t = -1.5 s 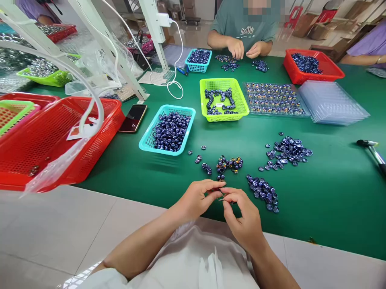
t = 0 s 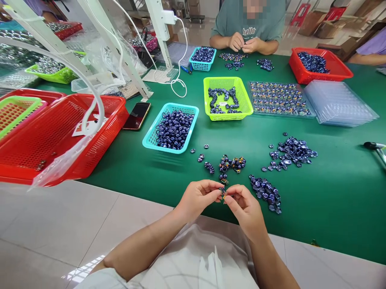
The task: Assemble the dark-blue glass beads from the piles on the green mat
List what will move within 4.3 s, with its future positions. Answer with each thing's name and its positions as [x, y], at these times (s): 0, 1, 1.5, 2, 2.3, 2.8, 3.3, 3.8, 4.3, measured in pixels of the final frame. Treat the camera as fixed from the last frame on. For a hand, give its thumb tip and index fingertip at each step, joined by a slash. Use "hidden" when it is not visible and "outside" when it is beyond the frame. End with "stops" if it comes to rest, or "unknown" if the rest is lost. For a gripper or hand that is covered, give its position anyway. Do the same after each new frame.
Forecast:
dark-blue bead piece with metal setting: [223, 193] [226, 195] [223, 199] [227, 201] [226, 202] [225, 201] [227, 203] [228, 201] [224, 195]
left hand: [225, 192]/[225, 189] [225, 197]/[229, 192] [227, 195]/[227, 195] [227, 197]/[228, 195] [229, 199]/[231, 194] [226, 198]/[231, 194] [226, 200]/[234, 195] [227, 199]/[232, 198] [225, 193]/[227, 190]
right hand: [227, 196]/[226, 194] [231, 196]/[231, 201] [235, 205]/[225, 201] [235, 205]/[231, 199] [235, 205]/[229, 198] [234, 203]/[228, 196] [233, 201]/[228, 200] [231, 198]/[227, 200] [250, 177]/[250, 177]

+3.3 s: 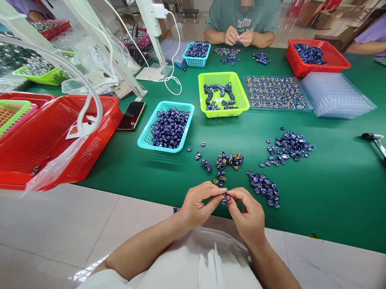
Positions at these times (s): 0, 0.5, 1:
dark-blue bead piece with metal setting: [225, 200] [226, 198] [222, 192]
left hand: [224, 197]/[231, 192] [224, 196]/[230, 194] [223, 190]/[224, 187]
right hand: [230, 198]/[226, 197] [228, 195]/[224, 197] [248, 173]/[248, 173]

